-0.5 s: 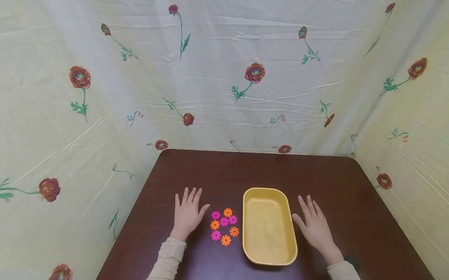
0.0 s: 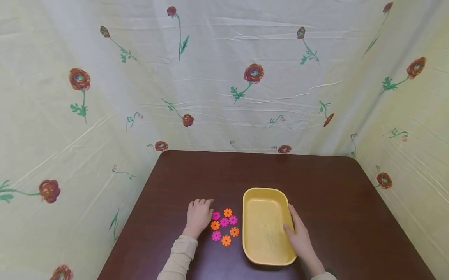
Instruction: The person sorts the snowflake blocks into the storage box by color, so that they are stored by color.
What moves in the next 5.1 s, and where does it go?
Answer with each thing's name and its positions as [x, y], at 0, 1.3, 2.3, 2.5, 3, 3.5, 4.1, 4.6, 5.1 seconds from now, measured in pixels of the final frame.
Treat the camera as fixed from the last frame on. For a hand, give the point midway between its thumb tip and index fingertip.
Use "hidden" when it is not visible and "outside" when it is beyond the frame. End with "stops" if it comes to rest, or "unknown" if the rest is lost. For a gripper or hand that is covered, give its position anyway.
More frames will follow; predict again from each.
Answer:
pink snowflake block: [216, 215] [216, 214] [247, 194] [257, 197] [268, 199] [274, 206] stops
left hand: [207, 204] [209, 213] [239, 191] [248, 194] [260, 194] [266, 203] [267, 206] [268, 201] [255, 179]

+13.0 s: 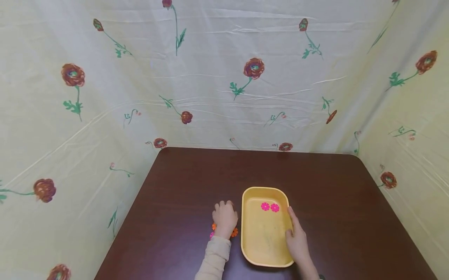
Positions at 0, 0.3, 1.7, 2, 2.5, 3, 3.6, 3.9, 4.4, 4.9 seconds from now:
pink snowflake block: [234, 219] [234, 219] [233, 208] [236, 199] [252, 192] [270, 198] [276, 214] stops
left hand: [228, 209] [226, 215] [226, 207] [229, 195] [243, 187] [261, 193] [269, 211] stops

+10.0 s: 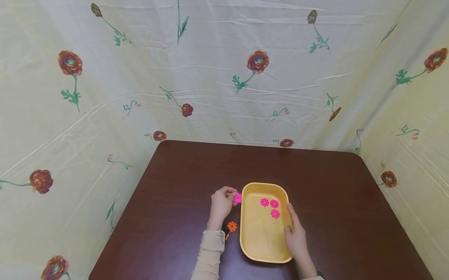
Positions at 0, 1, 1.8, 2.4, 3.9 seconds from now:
pink snowflake block: [237, 198] [267, 200] [269, 210] stops
left hand: [230, 192] [258, 195] [260, 207] [259, 206] [228, 194]

